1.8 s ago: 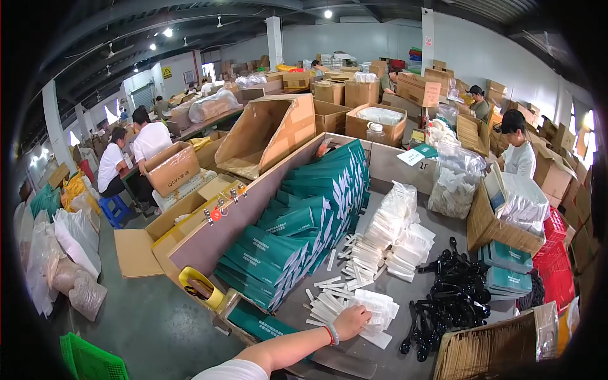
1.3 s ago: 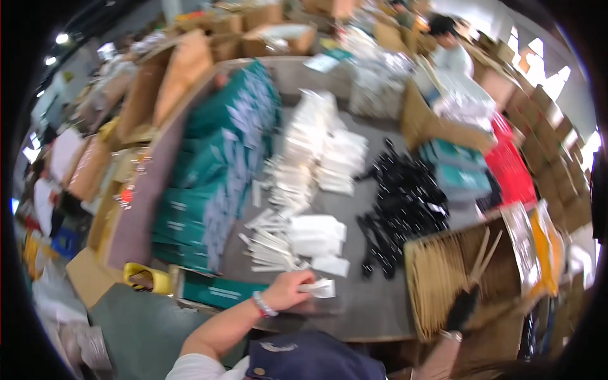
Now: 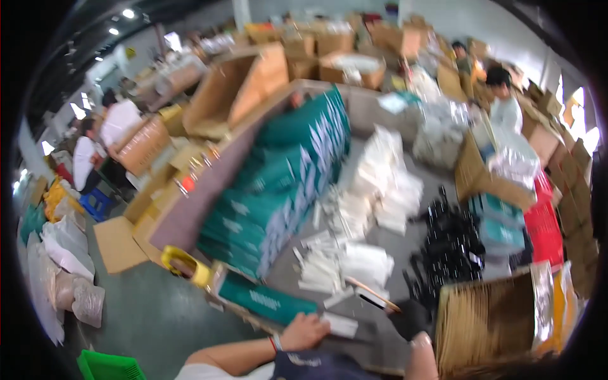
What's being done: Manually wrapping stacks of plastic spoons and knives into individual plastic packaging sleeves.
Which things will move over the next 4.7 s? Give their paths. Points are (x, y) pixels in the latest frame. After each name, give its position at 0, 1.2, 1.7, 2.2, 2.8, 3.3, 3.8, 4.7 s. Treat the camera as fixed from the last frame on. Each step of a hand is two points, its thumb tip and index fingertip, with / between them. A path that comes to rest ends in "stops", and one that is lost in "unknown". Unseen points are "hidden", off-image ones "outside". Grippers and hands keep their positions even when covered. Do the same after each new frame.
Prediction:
flat metal guide scoop: (342, 330) (347, 326) (352, 318) (332, 330) (344, 331) stops
green packaging sleeve: (266, 301) (286, 305) (254, 217) stops
green packaging sleeve: hidden hidden (276, 304) (264, 299) stops
pair of wooden chopsticks: hidden hidden hidden hidden hidden (490, 322) (409, 283) (346, 324)
black plastic spoon: (412, 292) (412, 292) (412, 292) (412, 292) (412, 292) (412, 292) (405, 291) (355, 312)
folded white napkin: (373, 294) (373, 294) (373, 294) (373, 294) (373, 294) (375, 297) (347, 327) (330, 322)
paper-wrapped toothpick: hidden (341, 294) (341, 294) (341, 294) (358, 304) (371, 296) (345, 324) (332, 315)
left hand: (318, 337)/(326, 330) (323, 329)/(340, 319) (290, 275)/(291, 253) (313, 321)/(296, 285) (343, 304)/(342, 302) (360, 299)/(361, 293) (331, 327)/(333, 324) (308, 334)/(318, 312)
right hand: (385, 311)/(391, 311) (341, 335)/(354, 316) (365, 336)/(382, 317) (340, 341)/(354, 322) (473, 341)/(476, 344) (479, 341)/(477, 344) (412, 300)/(416, 300) (372, 336)/(369, 323)

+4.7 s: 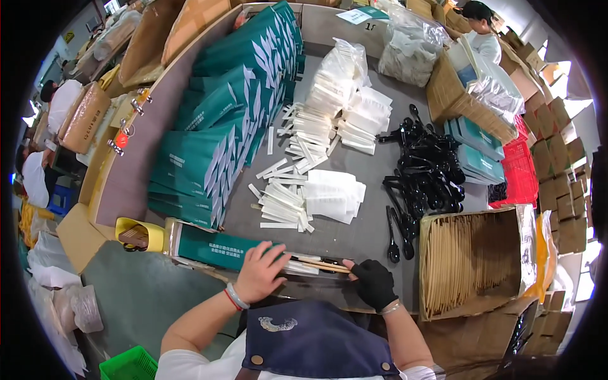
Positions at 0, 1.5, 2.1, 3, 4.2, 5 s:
green packaging sleeve: (226, 251) (188, 150) stops
pair of wooden chopsticks: hidden hidden hidden hidden (383, 219) (319, 267)
black plastic spoon: (391, 237) (391, 237) (391, 237) (391, 237) (389, 236) (320, 260)
paper-wrapped toothpick: hidden hidden hidden (308, 225) (310, 266) hidden
left hand: (283, 282)/(288, 257) (277, 258)/(261, 226) (285, 267)/(260, 230) (299, 227)/(299, 223) (289, 287)/(293, 274) (284, 282)/(291, 261)
right hand: (352, 276)/(346, 261) (339, 280)/(351, 255) (336, 287)/(346, 262) (453, 276)/(457, 278) (391, 242)/(397, 244) (346, 276)/(341, 262)

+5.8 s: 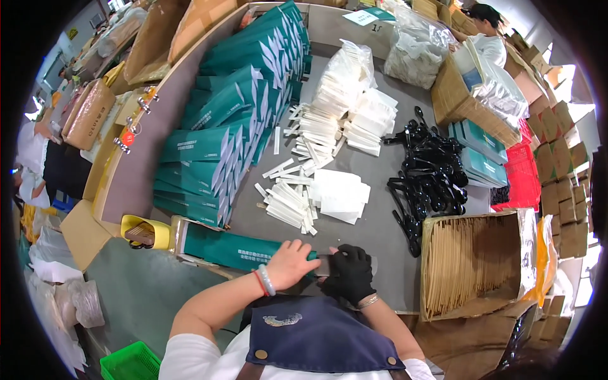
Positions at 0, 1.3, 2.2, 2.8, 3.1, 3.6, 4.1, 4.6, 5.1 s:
green packaging sleeve: (255, 254) (198, 145) stops
pair of wooden chopsticks: hidden hidden (446, 207) (380, 190) (366, 209) (375, 224) (379, 215) (345, 249) (335, 263)
folded white napkin: hidden hidden (339, 227) (337, 229) (332, 264) (319, 264) stops
paper-wrapped toothpick: hidden (265, 193) (330, 220) (329, 229) (325, 265) (319, 263) stops
left hand: (301, 272)/(318, 262) (282, 216)/(282, 214) (321, 228)/(320, 226) (318, 243)/(317, 240) (315, 268)/(315, 266) (304, 285)/(315, 272) stops
right hand: (321, 279)/(333, 255) (400, 250)/(409, 244) (440, 231)/(442, 228) (400, 204)/(396, 197) (388, 217)/(385, 212) (389, 220)/(389, 216) (398, 216)/(397, 214) (361, 251)/(359, 247) (344, 273)/(338, 259)

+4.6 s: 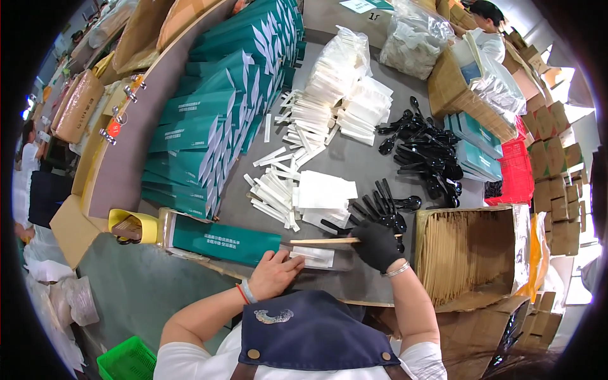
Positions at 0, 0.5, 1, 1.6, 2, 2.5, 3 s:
green packaging sleeve: (226, 241) (226, 241) (226, 241) (226, 241) (225, 242) (226, 240) (167, 154)
pair of wooden chopsticks: (337, 240) (327, 255) (329, 240) (314, 239) (320, 263) hidden hidden
black plastic spoon: (340, 230) (340, 230) (342, 243) (308, 253) (309, 255) hidden hidden
right hand: (353, 242)/(352, 239) (336, 265)/(330, 251) (345, 249)/(349, 243) (325, 256)/(329, 246) (330, 268)/(321, 255) (301, 260)/(307, 253) (346, 257)/(355, 236)

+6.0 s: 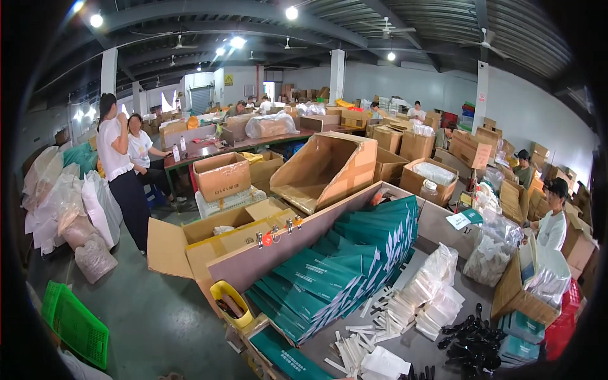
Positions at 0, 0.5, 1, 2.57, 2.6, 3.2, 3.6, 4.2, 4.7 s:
green packaging sleeve: (290, 359) (290, 359) (290, 359) (290, 359) (290, 359) (290, 359) (294, 368) (304, 375) (321, 274)
left hand: outside outside outside/(362, 377) outside outside outside outside outside (334, 316)/(345, 303)

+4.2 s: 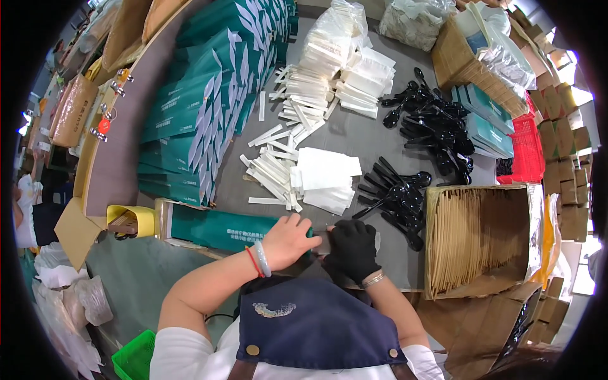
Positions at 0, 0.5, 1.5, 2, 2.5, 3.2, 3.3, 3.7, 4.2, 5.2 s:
flat metal guide scoop: (327, 243) (334, 221) (322, 246) (322, 246) (322, 246) (322, 246) (322, 246) (322, 246) (312, 242) (318, 243)
green packaging sleeve: (245, 234) (178, 105) hidden hidden hidden hidden hidden hidden hidden hidden
green packaging sleeve: hidden (222, 229) (222, 229) (222, 229) (222, 229) (222, 229) (222, 229) (222, 229) (224, 229) (246, 234)
pair of wooden chopsticks: hidden hidden hidden hidden hidden (366, 185) (352, 198) (350, 200) (317, 235) hidden
black plastic spoon: hidden hidden hidden hidden hidden (367, 213) (367, 213) (363, 202) (327, 235) hidden
folded white napkin: hidden hidden hidden hidden (331, 177) (321, 247) (321, 248) (312, 242) (312, 242) hidden
paper-wrapped toothpick: hidden hidden (265, 204) (329, 183) (323, 208) (314, 243) (313, 246) (318, 238) hidden hidden
left hand: (303, 247)/(314, 241) (215, 145)/(215, 121) (261, 206)/(260, 203) (320, 185)/(315, 185) (323, 182)/(322, 174) (298, 249)/(300, 246) (298, 247)/(301, 244) (298, 258)/(306, 247) (278, 260)/(284, 239) (297, 248)/(309, 238)
right hand: (323, 258)/(332, 227) (352, 247)/(369, 222) (432, 235)/(443, 230) (457, 258)/(464, 254) (400, 247)/(412, 238) (385, 206)/(385, 194) (381, 209)/(379, 199) (380, 210)/(380, 202) (348, 248)/(342, 233) (321, 255)/(329, 230)

